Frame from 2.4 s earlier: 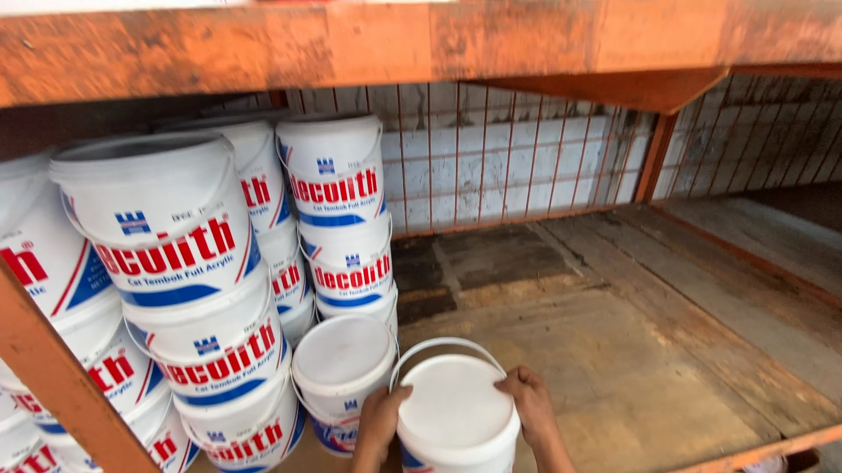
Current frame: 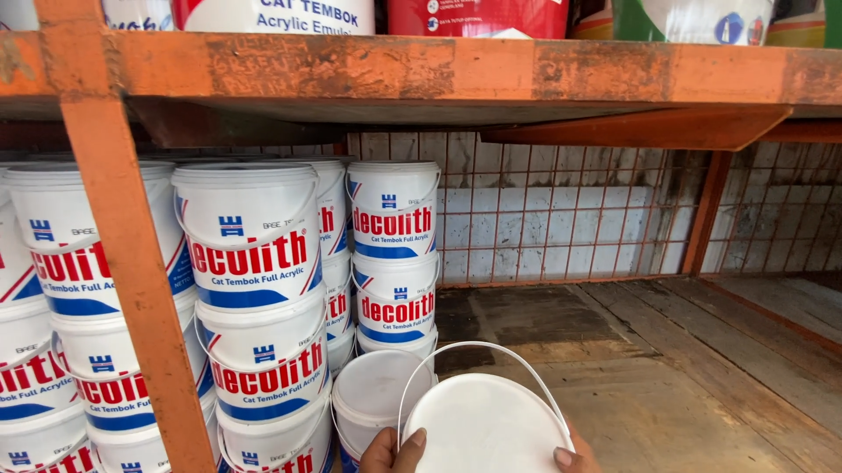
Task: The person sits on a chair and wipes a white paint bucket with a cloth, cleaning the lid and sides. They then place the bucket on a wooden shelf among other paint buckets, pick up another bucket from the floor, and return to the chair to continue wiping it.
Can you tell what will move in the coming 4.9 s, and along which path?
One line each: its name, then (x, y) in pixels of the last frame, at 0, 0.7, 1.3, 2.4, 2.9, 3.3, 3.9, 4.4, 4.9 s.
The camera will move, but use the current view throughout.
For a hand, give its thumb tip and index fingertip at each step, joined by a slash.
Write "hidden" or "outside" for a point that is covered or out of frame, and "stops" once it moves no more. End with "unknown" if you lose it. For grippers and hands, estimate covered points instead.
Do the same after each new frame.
white Decolith paint bucket: (484, 440) (441, 401) (396, 360) (394, 357) (392, 359) (395, 358) (389, 349) (390, 337) (425, 352)
left hand: (422, 433)/(424, 442) (373, 350)/(375, 359) (342, 294)/(342, 307) (338, 297)/(336, 311) (340, 299)/(339, 314) (338, 304)/(336, 320) (329, 287)/(336, 300) (357, 291)/(328, 288) (388, 312)/(364, 290)
right hand: (558, 449)/(545, 410) (515, 368)/(492, 333) (451, 309)/(441, 294) (446, 308)/(437, 302) (443, 308)/(436, 300) (451, 315)/(441, 308) (447, 309)/(438, 307) (447, 302)/(438, 301) (487, 319)/(476, 312)

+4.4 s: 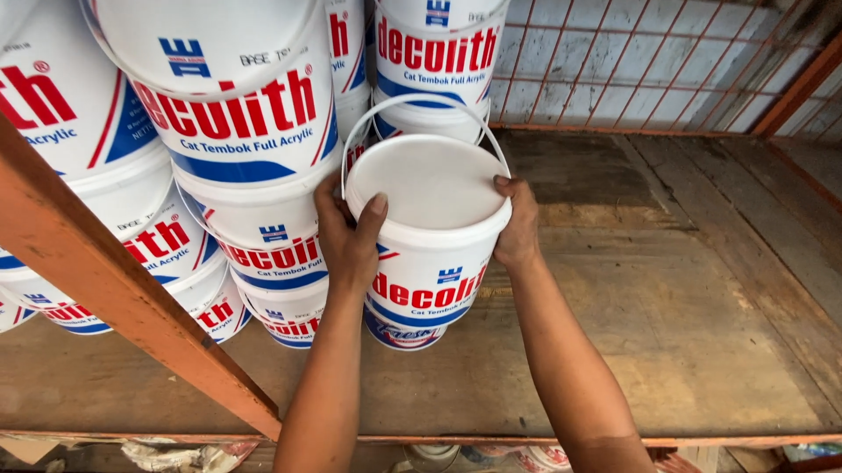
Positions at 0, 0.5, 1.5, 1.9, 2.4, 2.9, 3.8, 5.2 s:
white Decolith paint bucket: (425, 230) (468, 255) (558, 307) (551, 327) (550, 322) (555, 307) (545, 279) (536, 244)
left hand: (391, 187)/(346, 165) (434, 221)/(398, 178) (539, 288)/(508, 247) (524, 309)/(501, 270) (520, 321)/(488, 296) (554, 296)/(495, 273) (544, 258)/(483, 274) (535, 229)/(481, 244)
right hand: (497, 184)/(482, 178) (544, 212)/(528, 197) (607, 272)/(591, 260) (595, 299)/(584, 292) (596, 305)/(582, 282) (586, 289)/(581, 274) (588, 266)/(569, 275) (558, 224)/(555, 225)

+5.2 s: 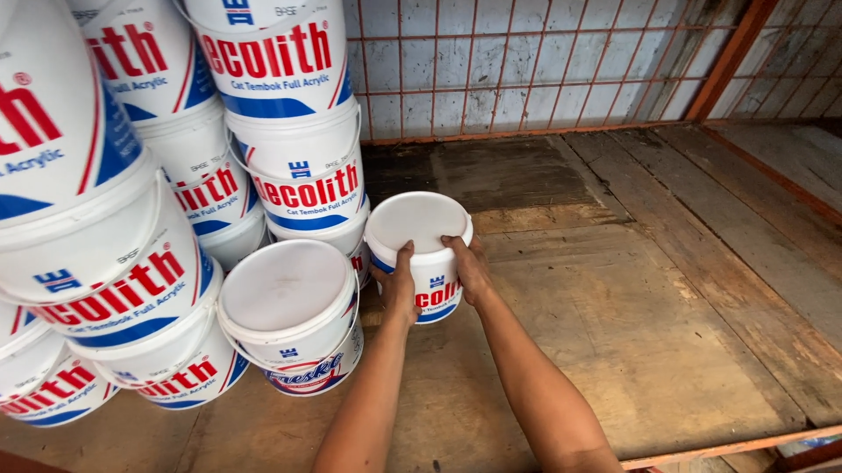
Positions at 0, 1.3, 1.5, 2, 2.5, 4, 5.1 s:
white Decolith paint bucket: (420, 256) (416, 232) stops
left hand: (413, 239)/(372, 263) (403, 210)/(370, 234) (403, 210)/(371, 235) (404, 216)/(371, 243) (393, 264)/(390, 267) (394, 332)/(398, 324) (395, 335)/(400, 335)
right hand: (436, 230)/(447, 231) (428, 211)/(441, 218) (428, 209)/(440, 217) (426, 211)/(438, 220) (469, 252)/(468, 257) (469, 315)/(469, 306) (457, 326)/(458, 315)

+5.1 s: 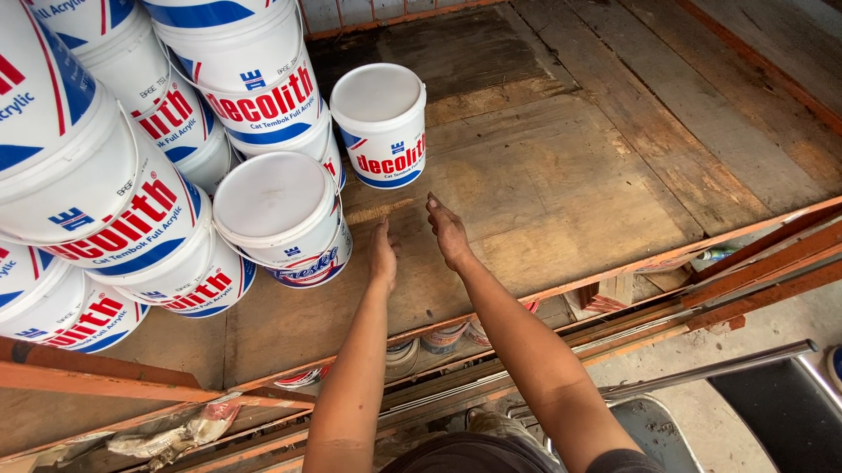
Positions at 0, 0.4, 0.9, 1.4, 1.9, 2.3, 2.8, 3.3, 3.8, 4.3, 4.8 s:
left hand: (382, 217)/(385, 219) (388, 221)/(391, 225) (408, 217)/(409, 227) (425, 204)/(425, 214) (419, 191)/(418, 201) (383, 139)/(383, 152) (372, 119)/(362, 141) (369, 116)/(344, 128) (382, 120)/(352, 133) (407, 172)/(378, 158) (411, 186)/(384, 173)
right hand: (432, 201)/(431, 194) (436, 204)/(433, 199) (446, 200)/(442, 192) (456, 194)/(456, 185) (440, 183)/(452, 167) (406, 146)/(420, 125) (400, 137)/(411, 106) (387, 131)/(390, 115) (394, 137)/(387, 112) (410, 180)/(405, 146) (411, 195)/(408, 160)

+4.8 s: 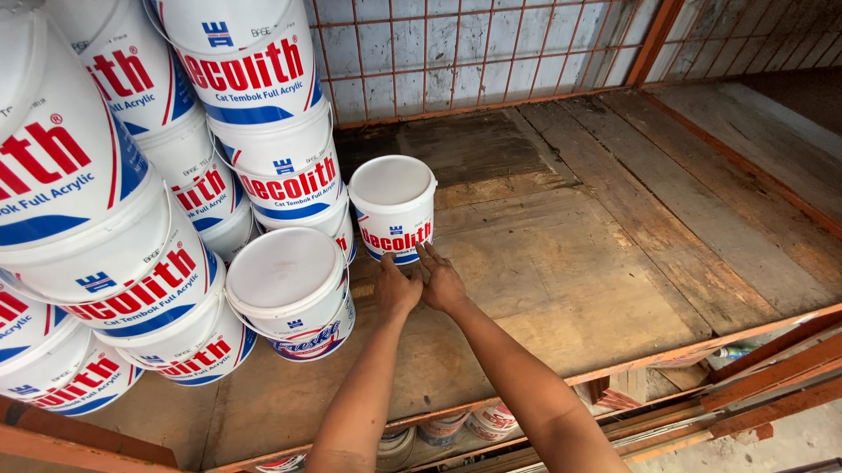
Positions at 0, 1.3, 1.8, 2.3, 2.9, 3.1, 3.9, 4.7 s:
left hand: (417, 270)/(393, 256) (414, 265)/(392, 257) (413, 269)/(392, 260) (412, 265)/(390, 258) (412, 267)/(393, 262) (411, 267)/(394, 263) (413, 281)/(410, 281) (423, 314)/(417, 327)
right hand: (416, 278)/(416, 245) (412, 273)/(413, 241) (413, 278)/(414, 244) (411, 274)/(412, 240) (414, 277)/(417, 239) (415, 277)/(419, 241) (414, 288)/(423, 254) (425, 323)/(434, 288)

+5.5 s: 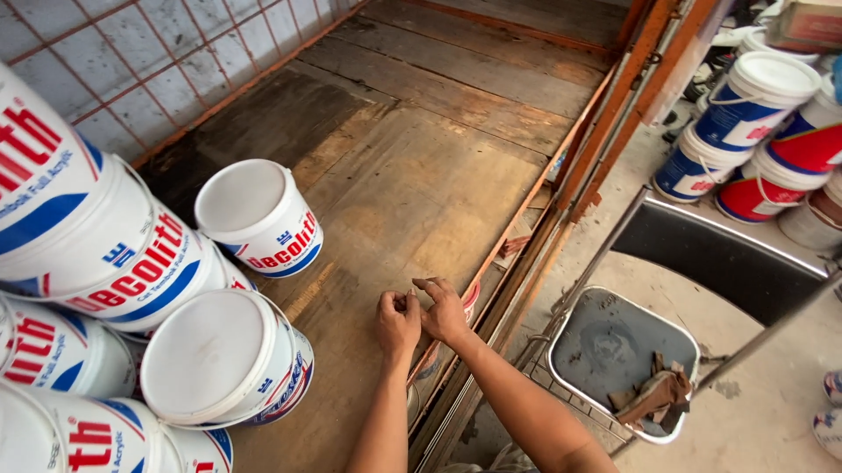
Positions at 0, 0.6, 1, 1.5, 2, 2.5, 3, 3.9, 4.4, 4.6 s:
left hand: (411, 294)/(403, 300) (500, 314)/(489, 319) (618, 396)/(602, 398) outside outside outside outside outside outside outside
right hand: (413, 301)/(413, 283) (497, 318)/(506, 319) (612, 399)/(619, 404) outside outside outside outside outside outside outside

